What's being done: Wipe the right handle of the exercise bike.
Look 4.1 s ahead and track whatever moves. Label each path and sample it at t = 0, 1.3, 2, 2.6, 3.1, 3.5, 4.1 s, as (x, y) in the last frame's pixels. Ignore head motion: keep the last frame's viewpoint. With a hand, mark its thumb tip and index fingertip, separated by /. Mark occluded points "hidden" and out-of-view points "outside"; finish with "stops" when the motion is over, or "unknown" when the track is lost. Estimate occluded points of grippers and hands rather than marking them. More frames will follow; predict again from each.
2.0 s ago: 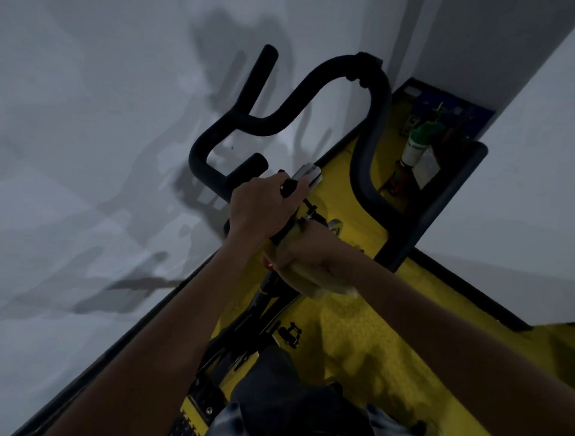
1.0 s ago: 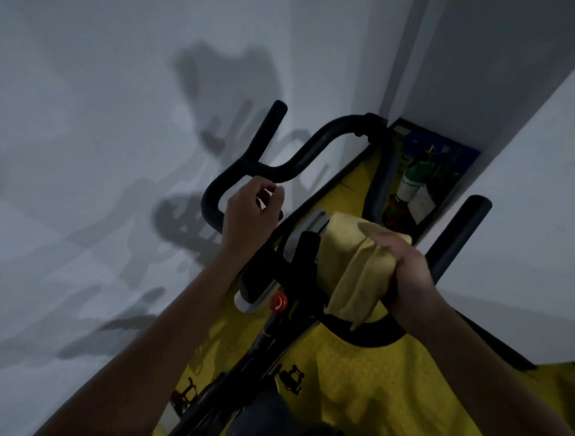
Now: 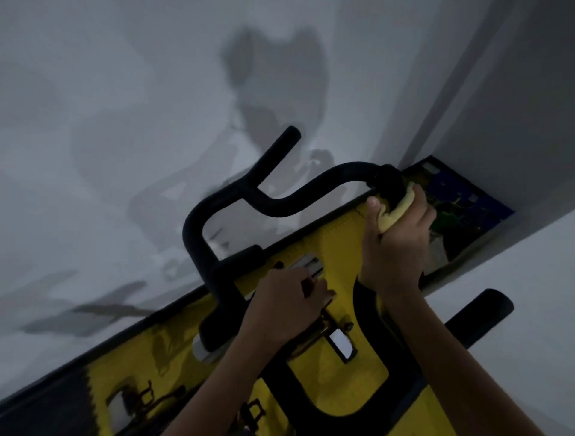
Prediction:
yellow cleaning cloth: (395, 210) (393, 163) (369, 159) (314, 191) (282, 205) (337, 192) (301, 207)
left hand: (325, 278)/(307, 301) (309, 272)/(299, 297) (297, 263)/(291, 290) (292, 259)/(293, 282) (288, 265)/(290, 289) (291, 267)/(295, 290) (283, 263)/(289, 286)
right hand: (373, 199)/(413, 186) (402, 102)/(381, 128) (347, 148)/(341, 148) (303, 190)/(307, 181) (268, 217)/(265, 180) (321, 206)/(327, 178) (256, 220)/(279, 204)

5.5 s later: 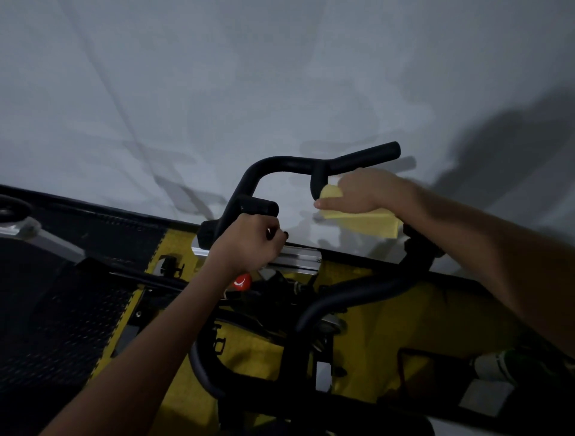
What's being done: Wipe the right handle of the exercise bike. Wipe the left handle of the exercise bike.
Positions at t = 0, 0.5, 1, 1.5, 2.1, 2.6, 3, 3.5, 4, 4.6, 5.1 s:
yellow cleaning cloth: (361, 214) (403, 220) (350, 190) (328, 204) (351, 204) (325, 202) (345, 205) (353, 208) (334, 152) (341, 133) (360, 145)
left hand: (282, 229)/(271, 246) (282, 228)/(274, 245) (281, 224)/(274, 241) (281, 228)/(274, 241) (282, 226)/(274, 241) (283, 223)/(274, 238) (279, 225)/(269, 241) (283, 226)/(271, 241) (313, 178)/(308, 159) (349, 96)/(333, 107) (376, 141)/(363, 136)
right hand: (314, 202)/(346, 196) (365, 202)/(392, 203) (297, 195)/(325, 181) (295, 174)/(323, 173) (314, 200)/(335, 188) (304, 164)/(325, 172) (310, 205)/(328, 188) (318, 203)/(336, 186) (343, 97)/(330, 130) (397, 142)/(389, 149) (359, 204)/(374, 193)

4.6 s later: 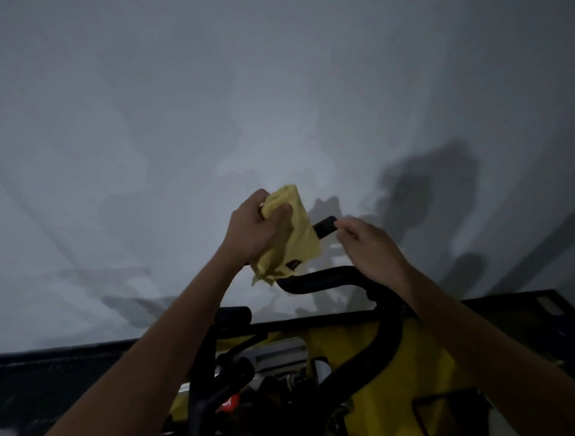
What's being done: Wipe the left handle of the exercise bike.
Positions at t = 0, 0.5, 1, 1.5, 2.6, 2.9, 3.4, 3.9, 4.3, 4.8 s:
yellow cleaning cloth: (287, 234) (306, 231) (321, 233) (306, 246) (309, 240) (306, 243) (299, 246) (300, 247) (309, 238) (303, 244)
left hand: (286, 205)/(275, 214) (318, 225)/(306, 223) (325, 244)/(308, 227) (316, 246)/(317, 247) (320, 244)/(313, 241) (312, 249)/(306, 245) (311, 252)/(307, 251) (307, 255)/(302, 252) (322, 242)/(322, 236) (314, 238)/(304, 246)
right hand: (335, 229)/(331, 234) (322, 286)/(331, 271) (321, 287)/(331, 274) (319, 286)/(330, 275) (317, 295)/(328, 279) (315, 292)/(325, 281) (321, 286)/(324, 273) (320, 289)/(321, 276) stops

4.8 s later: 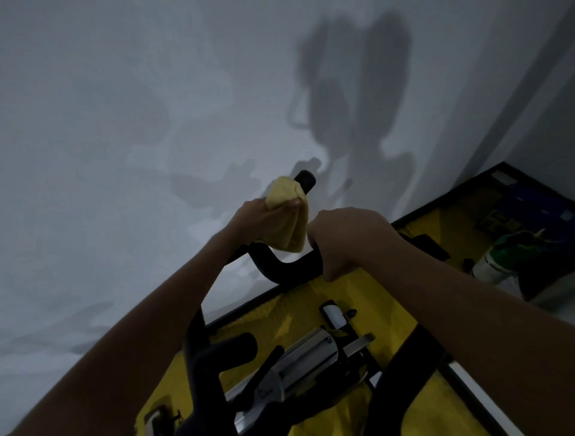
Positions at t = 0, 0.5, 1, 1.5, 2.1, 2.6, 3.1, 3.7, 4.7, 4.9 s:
yellow cleaning cloth: (284, 214) (250, 229) (205, 272) (256, 227) (231, 251) (206, 279) (202, 325) (207, 306) (226, 360) (247, 348)
left hand: (295, 203)/(285, 215) (256, 222)/(248, 219) (213, 254)/(202, 283) (274, 196)/(273, 231) (235, 223)/(223, 255) (198, 254)/(196, 279) (208, 311)/(218, 314) (212, 284)/(193, 297) (233, 368)/(213, 352) (251, 341)/(240, 349)
right hand: (329, 269)/(328, 254) (331, 270)/(328, 256) (331, 274)/(323, 254) (331, 273)/(329, 258) (329, 282)/(325, 260) (331, 279)/(327, 263) (330, 281)/(331, 266) (329, 277)/(327, 259) (321, 284)/(319, 267) (318, 284)/(320, 265)

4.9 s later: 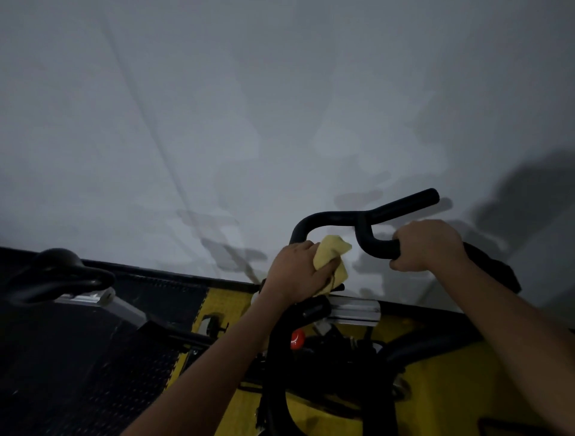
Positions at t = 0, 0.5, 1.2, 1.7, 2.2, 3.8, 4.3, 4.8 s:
yellow cleaning cloth: (328, 263) (338, 265) (332, 272) (317, 265) (271, 252) hidden hidden (275, 272)
left hand: (334, 257)/(321, 264) (349, 256)/(327, 262) (347, 269)/(329, 265) (316, 258)/(314, 250) (267, 231)/(281, 238) unknown

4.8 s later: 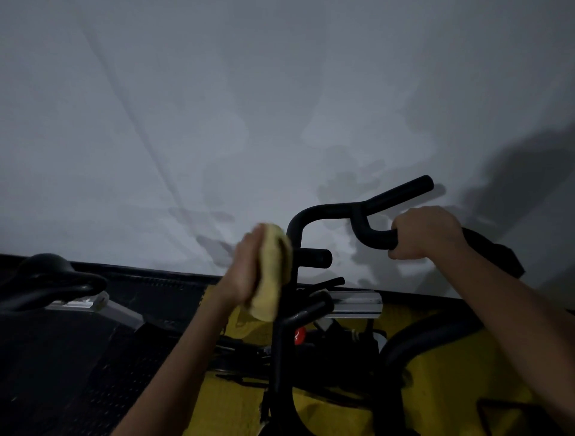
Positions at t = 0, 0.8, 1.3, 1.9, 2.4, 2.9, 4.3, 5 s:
yellow cleaning cloth: (271, 270) (265, 271) (244, 251) (289, 287) (281, 288) (295, 288) (296, 294) (296, 308)
left hand: (287, 257)/(283, 248) (263, 256)/(259, 252) (253, 224)/(240, 230) (307, 275)/(290, 254) (284, 246)/(282, 255) (307, 290)/(302, 258) (301, 289)/(306, 285) (303, 312)/(289, 293)
right hand: (393, 250)/(402, 240) (391, 249)/(399, 238) (394, 248)/(401, 239) (395, 247)/(403, 239) (393, 247)/(402, 238) (393, 247)/(403, 239) (390, 250)/(398, 242) (344, 312)/(338, 298)

